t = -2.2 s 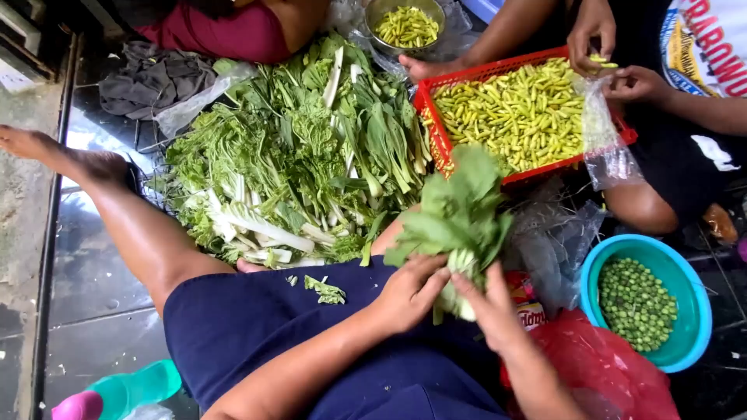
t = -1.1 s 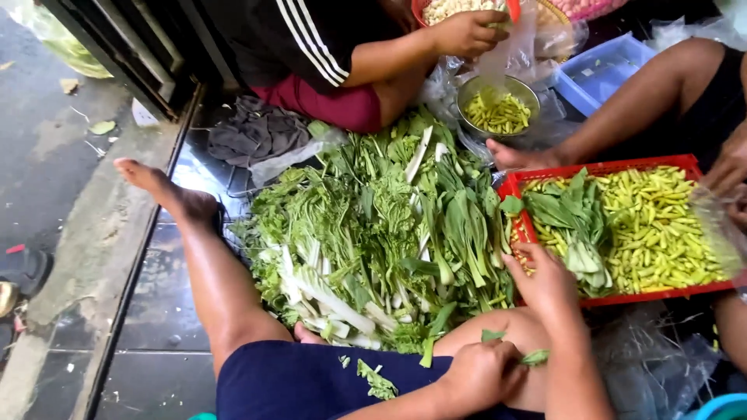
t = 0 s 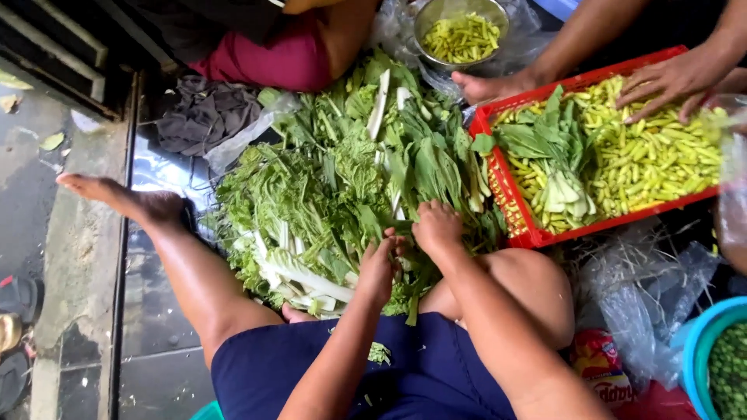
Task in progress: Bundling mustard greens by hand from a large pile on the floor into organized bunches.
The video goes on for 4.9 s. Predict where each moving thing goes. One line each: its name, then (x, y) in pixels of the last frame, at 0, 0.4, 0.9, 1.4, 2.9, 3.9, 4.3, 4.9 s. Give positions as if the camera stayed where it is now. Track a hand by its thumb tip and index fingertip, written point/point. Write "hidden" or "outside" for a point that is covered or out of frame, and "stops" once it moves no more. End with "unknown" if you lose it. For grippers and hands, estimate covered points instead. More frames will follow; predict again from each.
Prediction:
bunch of dark leafy mustard greens: (439, 173) (439, 173) (428, 187) (424, 190) (414, 204) (403, 281) (447, 333) (401, 346)
left hand: (394, 237)/(392, 231) (405, 223)/(409, 229) (419, 209)/(402, 216) (418, 205)/(402, 211) (385, 200)/(430, 229) (361, 284)/(418, 304) (403, 333)/(453, 335) (407, 340)/(435, 347)
right hand: (413, 225)/(425, 215) (446, 203)/(451, 200) (448, 183)/(476, 187) (443, 178)/(460, 198) (396, 194)/(418, 198) (438, 288)/(415, 300) (426, 333)/(440, 309) outside/(450, 369)

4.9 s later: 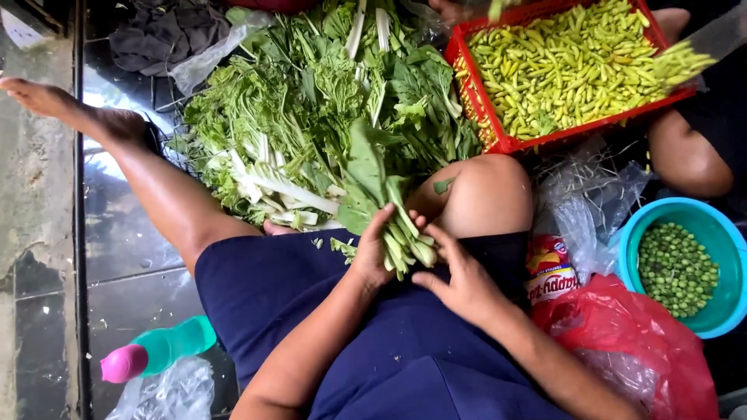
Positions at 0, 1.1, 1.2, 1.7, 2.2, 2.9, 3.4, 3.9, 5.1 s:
bunch of dark leafy mustard greens: (383, 204) (389, 205) (390, 207) (386, 209) (407, 221) (403, 214) (425, 184) (436, 200) (460, 184)
thin tying strip: hidden hidden hidden hidden hidden (555, 170) (531, 161) (465, 233) (478, 220)
left hand: (388, 204)/(413, 212) (395, 211)/(415, 218) (395, 211)/(417, 218) (403, 216)/(413, 217) (425, 237)/(423, 245) (417, 234)/(422, 239) (463, 239)/(461, 235) (454, 222)/(450, 214) (484, 223)/(475, 213)
right hand: (408, 279)/(426, 223) (424, 248)/(430, 226) (418, 241)/(429, 215) (415, 260)/(422, 258) (590, 184)/(593, 182) (561, 168)/(558, 167) (544, 168)/(542, 166) (473, 237)/(473, 248) (472, 214)/(473, 214)

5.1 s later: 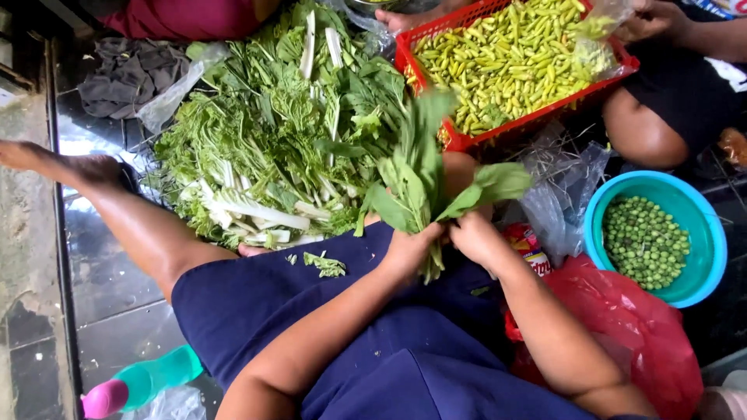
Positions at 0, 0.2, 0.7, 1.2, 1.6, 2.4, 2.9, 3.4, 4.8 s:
bunch of dark leafy mustard greens: (423, 192) (423, 208) (438, 212) (440, 221) stops
thin tying strip: (448, 225) (450, 224) (451, 229) (452, 236) (453, 241) (457, 247) (447, 244) (449, 246) (454, 239)
left hand: (448, 228)/(441, 219) (445, 230)/(427, 215) (456, 270)/(421, 224) (414, 239)/(401, 238) (431, 248)/(444, 243) (448, 252)/(451, 248) (443, 248)/(440, 241) (444, 251)/(446, 247) (446, 244)/(444, 239)
right hand: (441, 220)/(442, 219) (459, 231)/(461, 215) (438, 234)/(429, 214) (440, 236)/(432, 212) (468, 244)/(459, 241) (459, 254)/(452, 241) (450, 255)/(447, 254) (450, 245)/(455, 241) (461, 238)/(468, 234)

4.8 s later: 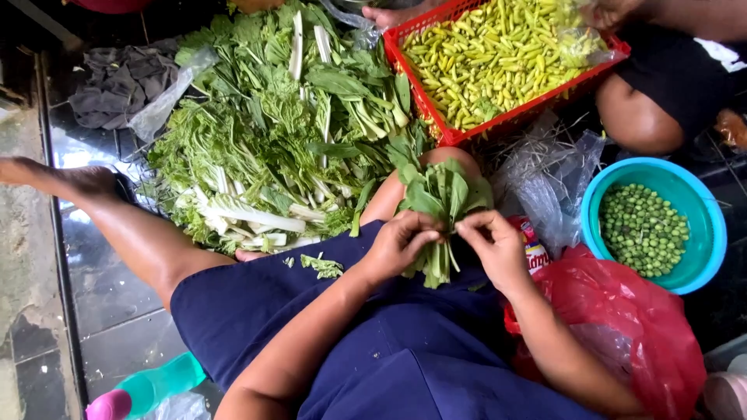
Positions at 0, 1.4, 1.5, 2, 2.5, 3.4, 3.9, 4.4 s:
bunch of dark leafy mustard greens: (439, 212) (444, 209) (444, 212) (440, 215) (432, 219) (421, 156) (452, 59) (432, 62)
left hand: (441, 236)/(439, 231) (439, 243)/(442, 216) (439, 242)/(447, 214) (441, 245)/(443, 232) (439, 251)/(445, 240) (403, 237)/(406, 206) outside outside
right hand: (456, 229)/(463, 225) (455, 237)/(449, 229) (454, 235)/(449, 232) (458, 240)/(455, 233) (458, 249)/(459, 244) (460, 179)/(472, 154) (445, 100)/(474, 95) (409, 108)/(426, 96)

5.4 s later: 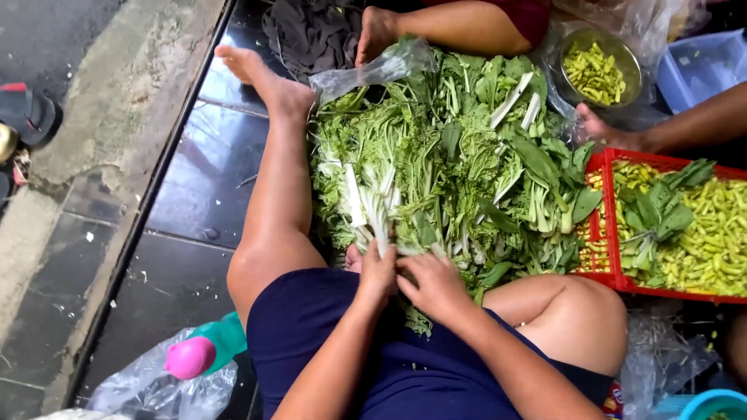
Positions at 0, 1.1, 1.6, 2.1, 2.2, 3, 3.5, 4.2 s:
bunch of frilly white-stemmed greens: (376, 204) (355, 159) (348, 169) (360, 179) (360, 186) (356, 180) (369, 184) (425, 179)
left hand: (219, 58)/(225, 61) (372, 181)/(339, 186) (357, 184)/(321, 195) (361, 193)/(325, 196) (354, 189)/(331, 198) (316, 175)/(358, 191) (344, 180)/(342, 197) (376, 201)/(405, 205)
right hand: (400, 279)/(398, 266) (377, 220)/(383, 202) (364, 213)/(378, 186) (368, 220)/(382, 184) (369, 213)/(384, 178) (336, 184)/(385, 176) (365, 214)/(381, 201) (422, 225)/(430, 196)

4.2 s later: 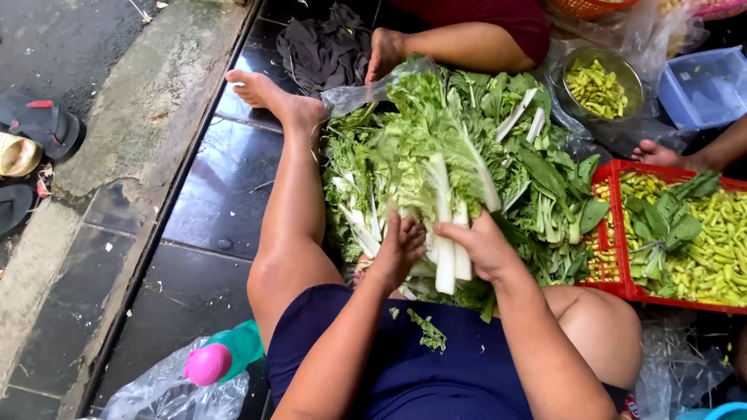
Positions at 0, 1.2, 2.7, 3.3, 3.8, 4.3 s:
bunch of frilly white-stemmed greens: (438, 187) (425, 221) (448, 215) (530, 173) (503, 269) (473, 297)
left hand: (390, 207)/(416, 212) (421, 223)/(434, 239) (402, 256)/(374, 232) (393, 240)/(386, 250) (483, 310)/(465, 290) (428, 298)/(471, 302)
right hand: (435, 232)/(442, 204) (454, 247)/(471, 238) (460, 244)/(469, 212) (549, 216)/(549, 181) (489, 316)/(518, 291) (476, 371)/(504, 326)

